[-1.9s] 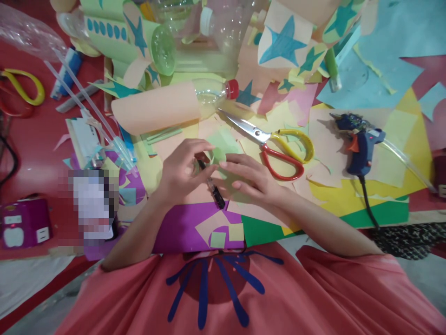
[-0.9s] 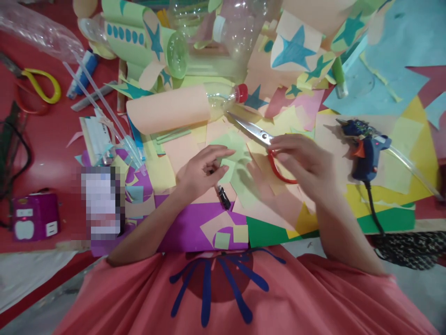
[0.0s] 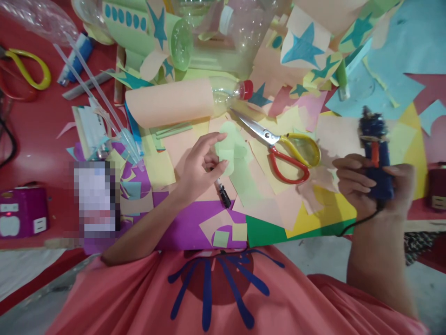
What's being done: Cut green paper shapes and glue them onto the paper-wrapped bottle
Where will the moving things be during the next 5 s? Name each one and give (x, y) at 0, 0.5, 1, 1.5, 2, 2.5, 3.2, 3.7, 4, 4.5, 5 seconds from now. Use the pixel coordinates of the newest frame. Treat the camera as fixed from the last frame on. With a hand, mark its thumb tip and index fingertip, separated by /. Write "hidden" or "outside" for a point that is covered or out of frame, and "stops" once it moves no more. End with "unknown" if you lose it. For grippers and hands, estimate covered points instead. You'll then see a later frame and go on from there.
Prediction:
small rounded green paper cutout: (226, 148) (227, 145) (229, 143) (231, 143) (230, 142) (229, 141) (226, 140) (218, 135) (220, 135) (223, 138) (230, 144)
blue hot glue gun: (376, 156) (293, 153) (278, 159) (276, 159) (278, 156) (281, 155) (291, 152) (368, 143) (359, 144) stops
left hand: (227, 161)/(228, 139) (228, 161)/(227, 136) (225, 163)/(227, 133) (227, 164)/(230, 135) (225, 163)/(230, 133) (222, 164)/(228, 132) (221, 164)/(224, 129) (217, 158)/(214, 124) (217, 158)/(215, 124) (221, 160)/(219, 126) (221, 162)/(223, 129)
right hand: (360, 151)/(363, 168) (271, 168)/(276, 169) (254, 171)/(261, 178) (252, 171)/(261, 179) (254, 169)/(262, 178) (255, 168)/(266, 179) (269, 162)/(270, 168) (366, 135)/(358, 150) (369, 149)/(374, 161) (239, 155)/(233, 155) (235, 156)/(247, 149)

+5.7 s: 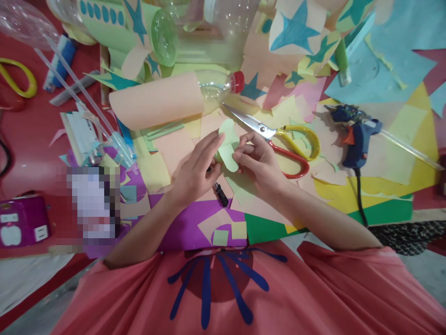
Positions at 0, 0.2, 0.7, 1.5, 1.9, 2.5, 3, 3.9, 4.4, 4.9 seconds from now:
small rounded green paper cutout: (228, 145) (228, 145) (228, 145) (230, 146) (226, 155) (228, 162) (229, 165) (225, 158) (226, 156) (222, 166)
left hand: (219, 164)/(227, 135) (219, 165)/(226, 135) (220, 164)/(228, 135) (222, 169)/(226, 137) (204, 145)/(215, 144) (223, 157)/(221, 158) (227, 158)/(220, 162) (222, 157)/(217, 154) (221, 157)/(215, 146) (217, 160)/(215, 146)
right hand: (228, 152)/(242, 149) (227, 153)/(242, 148) (232, 151)/(242, 148) (231, 150)/(242, 148) (232, 158)/(231, 155) (236, 159)/(224, 162) (233, 163)/(222, 167) (228, 157)/(228, 151) (229, 155)/(229, 151) (222, 172)/(229, 171)

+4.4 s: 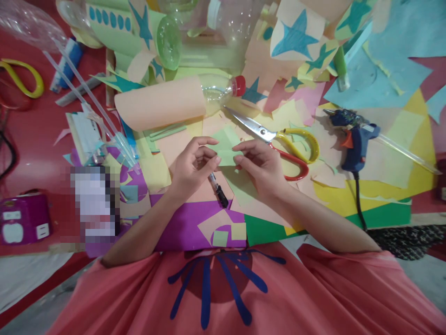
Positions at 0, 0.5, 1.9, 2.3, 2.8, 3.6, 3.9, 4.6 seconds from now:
small rounded green paper cutout: (226, 157) (223, 167) (228, 168) (229, 167) (227, 162) (229, 167) (229, 166) (226, 162)
left hand: (222, 158)/(216, 148) (218, 161)/(217, 148) (231, 164)/(223, 171) (234, 169)/(222, 174) (219, 156)/(214, 165) (228, 168)/(225, 173) (228, 167)/(223, 174) (222, 159)/(222, 158)
right hand: (230, 156)/(230, 152) (222, 173)/(230, 172) (227, 165)/(229, 170) (229, 166)/(229, 172) (234, 158)/(236, 165) (229, 168)/(231, 175) (230, 167)/(231, 176) (227, 164)/(232, 171)

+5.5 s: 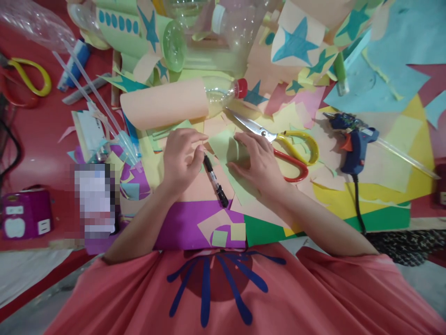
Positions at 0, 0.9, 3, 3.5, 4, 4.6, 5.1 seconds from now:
scissors with red and yellow handles: (273, 139) (273, 139) hidden (268, 202) (263, 201) (262, 199) (260, 198)
light green rectangular paper sheet: (237, 167) (228, 156) (215, 154) (222, 164) stops
left hand: (203, 146)/(208, 141) (220, 156)/(205, 123) (213, 149)/(207, 137) (223, 157)/(213, 141) (219, 154)/(210, 137) stops
right hand: (232, 161)/(230, 138) (239, 149)/(241, 141) unknown

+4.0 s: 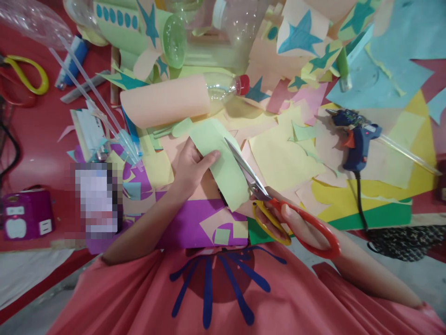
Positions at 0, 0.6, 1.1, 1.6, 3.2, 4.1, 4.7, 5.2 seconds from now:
scissors with red and yellow handles: (266, 198) (265, 196) (263, 196) (262, 196) hidden (270, 192) (292, 141) (296, 142)
left hand: (221, 152)/(211, 135) (221, 151)/(209, 134) (221, 154)/(209, 136) (220, 155)/(209, 133) (216, 149)/(206, 165) unknown
right hand: (272, 209)/(261, 220) (278, 205)/(259, 216) (279, 205)/(255, 213) (274, 211)/(246, 204) unknown

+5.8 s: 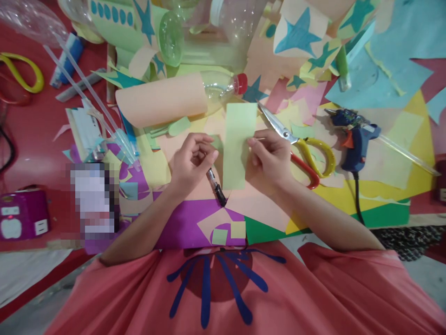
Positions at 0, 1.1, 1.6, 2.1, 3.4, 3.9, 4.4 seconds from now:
light green rectangular paper sheet: (238, 145) (261, 142) (259, 154) (253, 156) (253, 154) stops
left hand: (221, 154)/(212, 144) (232, 180)/(234, 168) (224, 163)/(220, 149) (232, 164)/(221, 145) (225, 152)/(218, 145) (224, 156)/(212, 141) (224, 158)/(212, 148)
right hand: (246, 135)/(248, 144) (240, 144)/(248, 154) (231, 161)/(238, 168) (230, 161)/(226, 164) (225, 158)/(234, 168) (231, 152)/(238, 170) unknown

